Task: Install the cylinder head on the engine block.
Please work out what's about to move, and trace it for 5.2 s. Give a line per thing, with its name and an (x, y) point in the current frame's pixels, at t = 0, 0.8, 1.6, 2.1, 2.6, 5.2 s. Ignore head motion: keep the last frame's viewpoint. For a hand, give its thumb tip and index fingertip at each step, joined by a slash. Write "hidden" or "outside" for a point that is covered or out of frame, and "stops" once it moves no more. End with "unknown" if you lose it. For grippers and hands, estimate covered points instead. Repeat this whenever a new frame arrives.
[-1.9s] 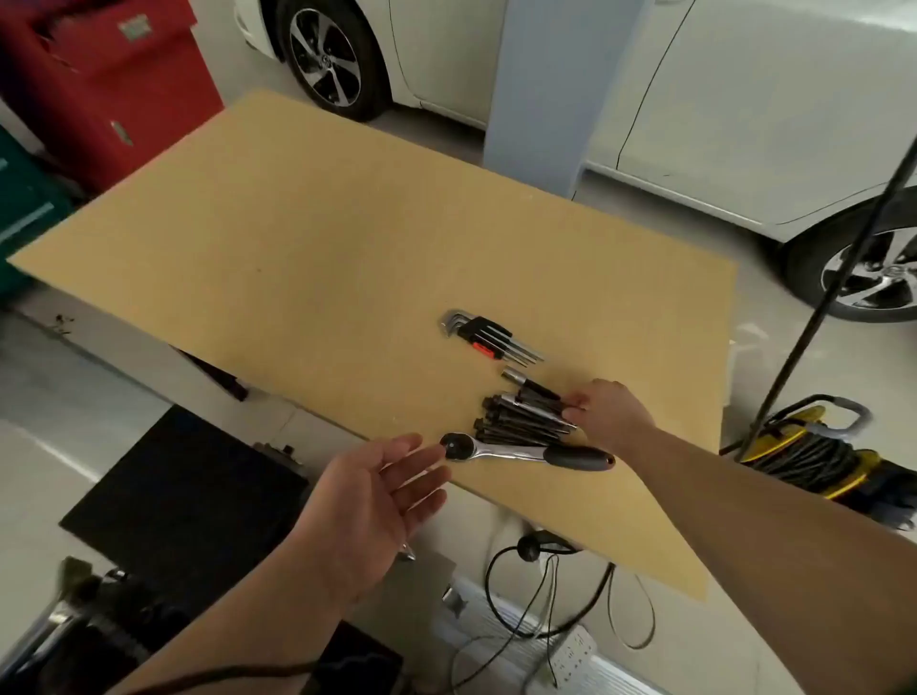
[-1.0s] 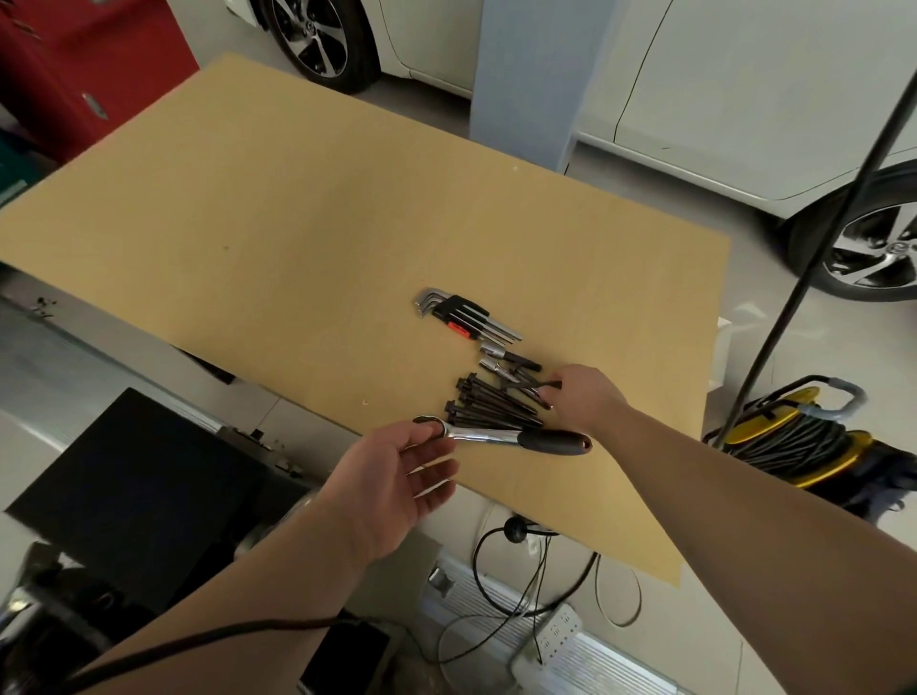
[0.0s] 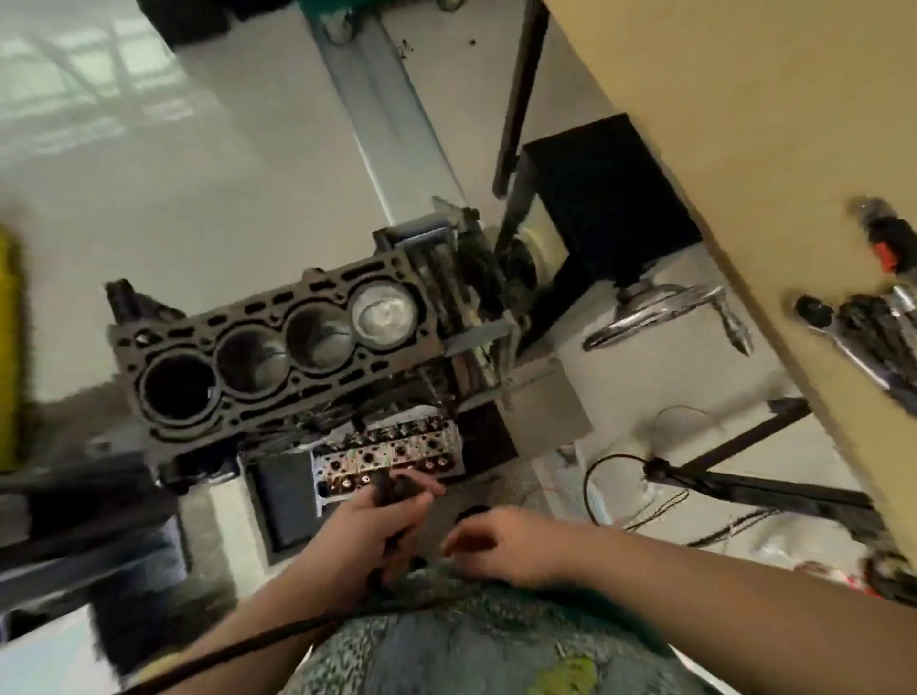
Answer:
metal cylinder head: (387, 454) (387, 454) (388, 448) (390, 448) (389, 451) (166, 388)
long dark head bolt: (381, 487) (266, 480) hidden hidden hidden outside
long dark head bolt: (403, 492) (275, 475) hidden hidden hidden outside
left hand: (436, 508)/(439, 499) (292, 467)/(293, 472) (304, 433)/(309, 447) (313, 428)/(311, 444) (315, 432)/(313, 441) outside
right hand: (450, 561)/(442, 551) (488, 483)/(497, 475) (438, 445)/(457, 444) (445, 431)/(468, 445) (438, 431)/(464, 448) (358, 327)/(459, 338)

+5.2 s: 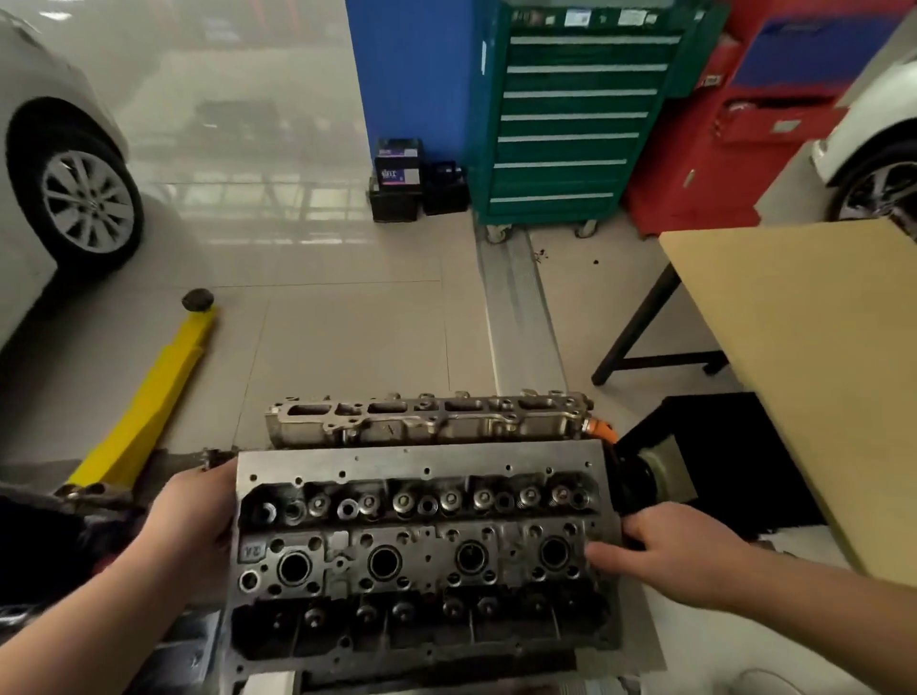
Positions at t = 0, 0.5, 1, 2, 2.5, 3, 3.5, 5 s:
metal cylinder head: (427, 545) (442, 477) (444, 467) (445, 467) (445, 467) (445, 467) (445, 467) (444, 476)
long dark head bolt: (209, 460) hidden hidden (562, 488) (443, 419) (344, 440) (299, 425) hidden
long dark head bolt: (225, 459) hidden hidden (589, 463) (628, 398) (590, 413) (574, 427) hidden
left hand: (275, 468)/(264, 488) (316, 434)/(322, 440) (299, 429)/(293, 453) (621, 466)/(599, 506) (445, 390)/(472, 406) (333, 397)/(355, 405) (298, 406)/(291, 400) (316, 449)/(316, 428)
right hand: (578, 549)/(623, 565) (561, 470)/(604, 494) (562, 459)/(602, 480) (591, 479)/(570, 447) (631, 394)/(632, 373) (585, 417)/(581, 397) (567, 438)/(564, 419) (570, 436)/(579, 460)

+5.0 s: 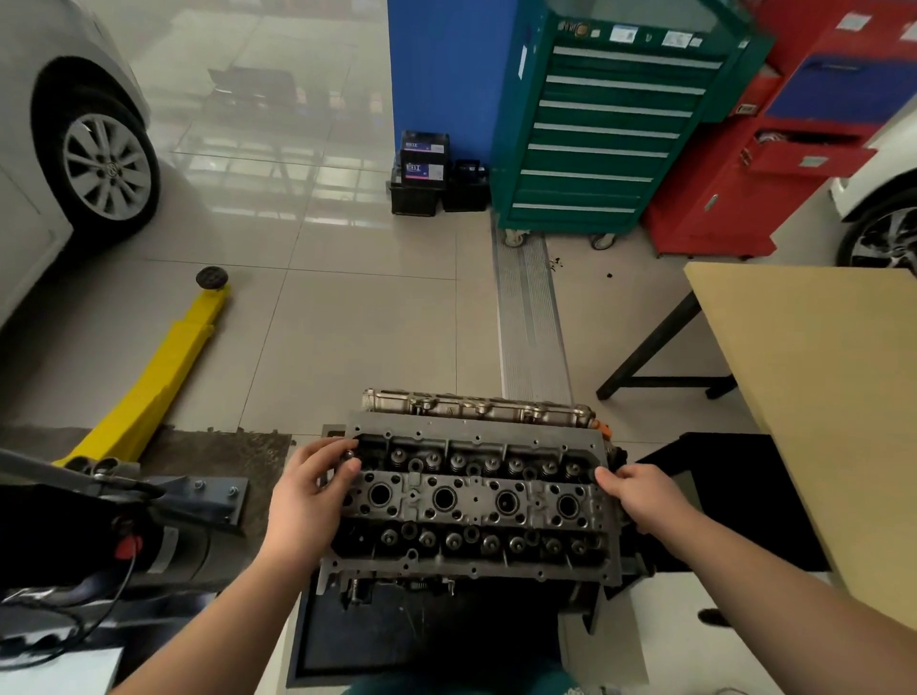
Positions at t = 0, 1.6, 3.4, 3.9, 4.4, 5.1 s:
metal cylinder head: (476, 497) (480, 497) (512, 492) (433, 492) (495, 498) (500, 495)
left hand: (356, 461)/(357, 441) (362, 462)/(348, 444) (378, 433)/(321, 447) (388, 437)/(331, 462) (378, 440)/(324, 463) (350, 442)/(336, 439)
right hand: (596, 467)/(603, 491) (593, 469)/(595, 485) (601, 485)/(616, 498) unknown

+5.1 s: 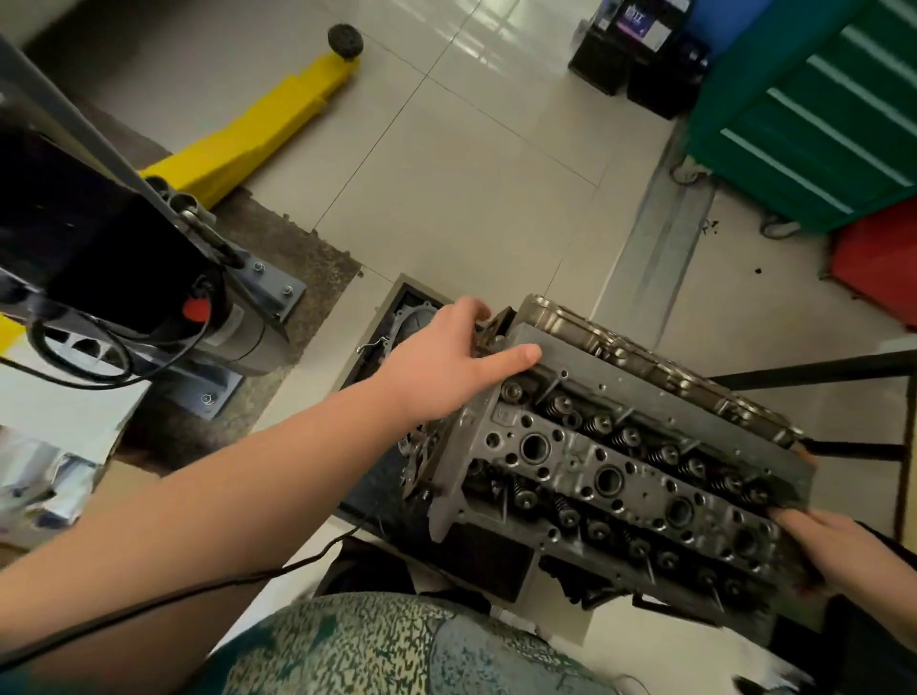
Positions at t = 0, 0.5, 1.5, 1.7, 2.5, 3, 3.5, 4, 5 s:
metal cylinder head: (635, 483) (618, 492) (576, 455) (579, 460) (584, 465) (571, 468) (640, 497) (645, 491) (637, 492)
left hand: (538, 348)/(490, 323) (429, 473)/(411, 508) (444, 451)/(428, 506) (447, 465)/(423, 514) (444, 466)/(419, 516) (433, 464)/(420, 514) (440, 409)/(436, 437) (532, 376)/(524, 351) (496, 369)/(514, 370)
right hand: (770, 515)/(773, 541) (516, 368)/(504, 299) (501, 411)/(474, 384) (501, 431)/(471, 402) (509, 414)/(468, 400) (494, 412)/(458, 400) (538, 395)/(504, 360) (795, 505)/(781, 493) (786, 506)/(768, 507)

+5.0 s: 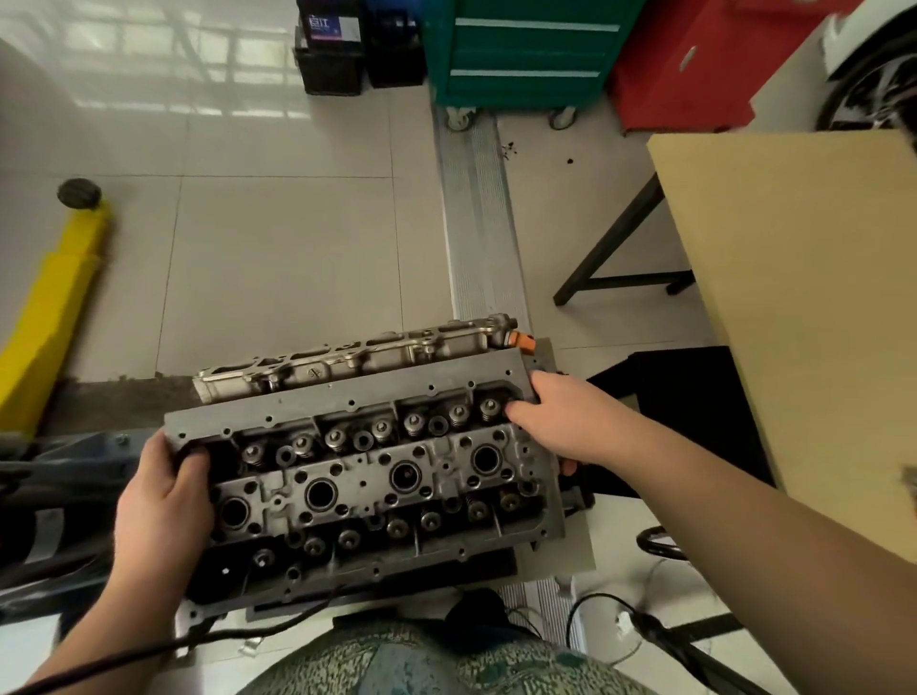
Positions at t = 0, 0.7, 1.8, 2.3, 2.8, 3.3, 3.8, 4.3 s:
metal cylinder head: (365, 476) (373, 482) (374, 483) (380, 484) (398, 480) (386, 479) (387, 482) (374, 480)
right hand: (506, 401)/(508, 407) (506, 414)/(509, 423) (513, 411)/(510, 425) (517, 412)/(517, 427) (565, 438)/(557, 421) (533, 435)/(523, 430) (536, 435)/(523, 430) (502, 412)/(497, 406)

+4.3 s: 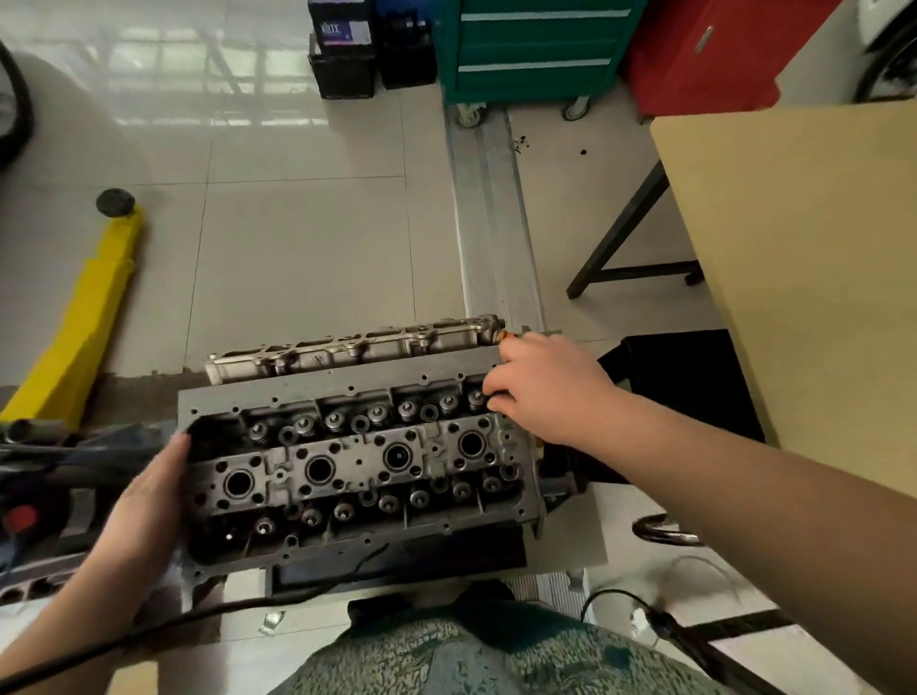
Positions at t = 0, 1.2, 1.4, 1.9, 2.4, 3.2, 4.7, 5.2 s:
left hand: (194, 433)/(217, 445) (200, 417)/(241, 427) (203, 415)/(239, 421) (205, 420)/(241, 421) (209, 422)/(239, 429) (260, 406)/(232, 407) unknown
right hand: (482, 391)/(479, 387) (493, 396)/(495, 408) (495, 396)/(496, 407) (490, 388)/(492, 394) (494, 397)/(516, 405) (504, 378)/(532, 434) unknown

